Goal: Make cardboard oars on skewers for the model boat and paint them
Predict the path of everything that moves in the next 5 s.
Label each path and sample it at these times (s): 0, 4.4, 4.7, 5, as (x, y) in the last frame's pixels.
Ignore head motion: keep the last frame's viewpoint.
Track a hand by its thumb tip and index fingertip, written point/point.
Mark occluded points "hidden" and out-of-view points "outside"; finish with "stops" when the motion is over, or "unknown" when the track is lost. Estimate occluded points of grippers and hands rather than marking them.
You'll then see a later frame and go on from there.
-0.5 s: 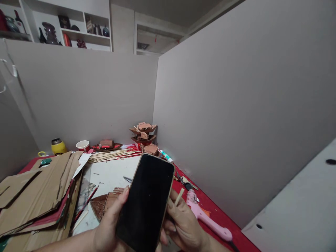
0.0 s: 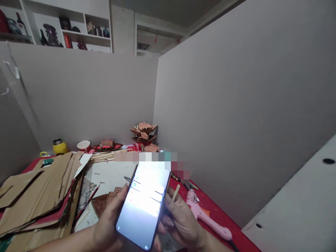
black smartphone: (143, 203) outside outside outside
left hand: (129, 184)/(162, 205) outside outside outside

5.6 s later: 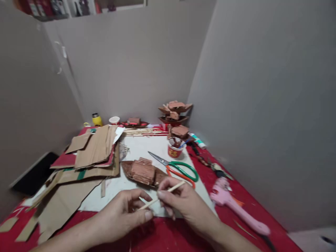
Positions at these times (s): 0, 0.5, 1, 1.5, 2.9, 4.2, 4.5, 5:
wooden skewer: (159, 197) (163, 178) (151, 173) (148, 170) (155, 175) (135, 164) (135, 162) (137, 161)
green and orange scissors: (168, 164) (168, 164) (168, 164) (169, 163) (190, 182) (165, 175) stops
left hand: (153, 208)/(155, 203) (161, 180)/(159, 195) (153, 178)/(156, 188) (149, 176)/(153, 181) (162, 178)/(163, 178) (150, 174)/(155, 178) (151, 174)/(153, 179) (154, 175)/(157, 179)
right hand: (158, 190)/(162, 194) (167, 170)/(165, 180) (182, 162)/(176, 162) (180, 176)/(180, 172) (166, 192)/(169, 192) (163, 192)/(174, 178) (164, 191)/(176, 183) (164, 192)/(177, 184)

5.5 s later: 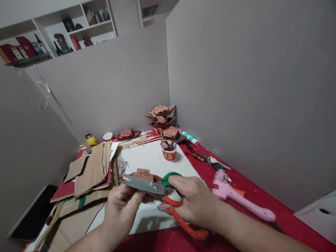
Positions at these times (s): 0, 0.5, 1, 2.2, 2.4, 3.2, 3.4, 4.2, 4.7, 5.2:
wooden skewer: (128, 179) (127, 188) hidden (140, 183) (113, 179) (103, 187) (102, 189) (100, 191) (100, 190) (103, 188)
green and orange scissors: (162, 190) (164, 192) (164, 192) (181, 182) (171, 190) (162, 192) (163, 193) (162, 198) stops
left hand: (144, 190)/(148, 195) (145, 197)/(152, 203) (147, 197)/(152, 198) (120, 172)/(125, 175) (90, 170)/(98, 173) (82, 180)/(90, 181) (79, 184)/(89, 184) (79, 185)/(89, 186) (80, 182)/(90, 184) (85, 182)/(94, 185)
right hand: (160, 206)/(174, 197) (162, 207)/(174, 196) (162, 208)/(175, 197) (167, 197)/(172, 201) (165, 204)/(175, 198) (161, 206)/(171, 196) (162, 206)/(171, 197) (161, 212)/(174, 201) (161, 214)/(176, 205) (160, 210)/(173, 201)

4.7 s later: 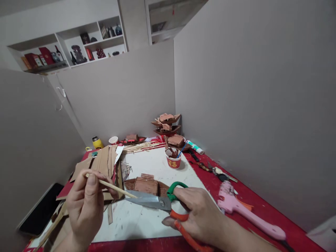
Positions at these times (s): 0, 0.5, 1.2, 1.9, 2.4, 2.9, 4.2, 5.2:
wooden skewer: (111, 186) (113, 185) (118, 187) (122, 187) (126, 187) (126, 187) (133, 188) (138, 191)
left hand: (95, 177)/(102, 180) (99, 177)/(106, 181) (104, 178)/(112, 182) (110, 177)/(116, 182) (113, 177)/(119, 182) (114, 176)/(121, 181) (120, 177)/(124, 183) (121, 177)/(122, 184)

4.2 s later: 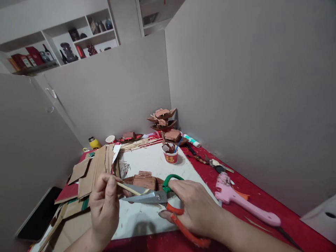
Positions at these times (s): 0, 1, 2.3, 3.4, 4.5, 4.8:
wooden skewer: (128, 188) (133, 191) (132, 193) (132, 192) (146, 191) (150, 190)
green and orange scissors: (164, 197) (164, 198) (163, 200) (163, 197) (176, 188) (175, 187)
left hand: (114, 179)/(119, 184) (115, 178)/(117, 184) (115, 180)/(113, 187) (116, 183)/(117, 190) (127, 174)/(127, 183) (134, 177)/(136, 174)
right hand: (163, 211)/(174, 201) (162, 210)/(173, 201) (162, 213)/(173, 203) (162, 210)/(174, 200) (166, 207)/(169, 208) (162, 207)/(167, 212)

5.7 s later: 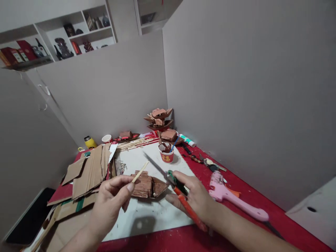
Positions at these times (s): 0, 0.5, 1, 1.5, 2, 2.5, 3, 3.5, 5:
wooden skewer: (136, 177) (150, 197) (138, 188) (105, 186) (107, 187) (107, 190) (105, 190) (107, 190) (113, 192)
green and orange scissors: (171, 181) (179, 180) (175, 181) (164, 190) (161, 191) (162, 193) (163, 196) (162, 196) (162, 200)
left hand: (132, 183)/(135, 184) (149, 198)/(155, 198) (133, 183)/(139, 186) (102, 180)/(105, 184) (103, 180)/(106, 185) (102, 185)/(106, 189) (102, 183)/(106, 188) (104, 184)/(106, 188) (110, 185)/(114, 191)
right hand: (165, 199)/(174, 192) (164, 194)/(168, 196) (164, 199)/(169, 202) (161, 209)/(170, 195) (158, 206)/(168, 191) (158, 205)/(170, 194) (158, 211)/(173, 199) (159, 215)/(170, 199) (161, 218)/(171, 204)

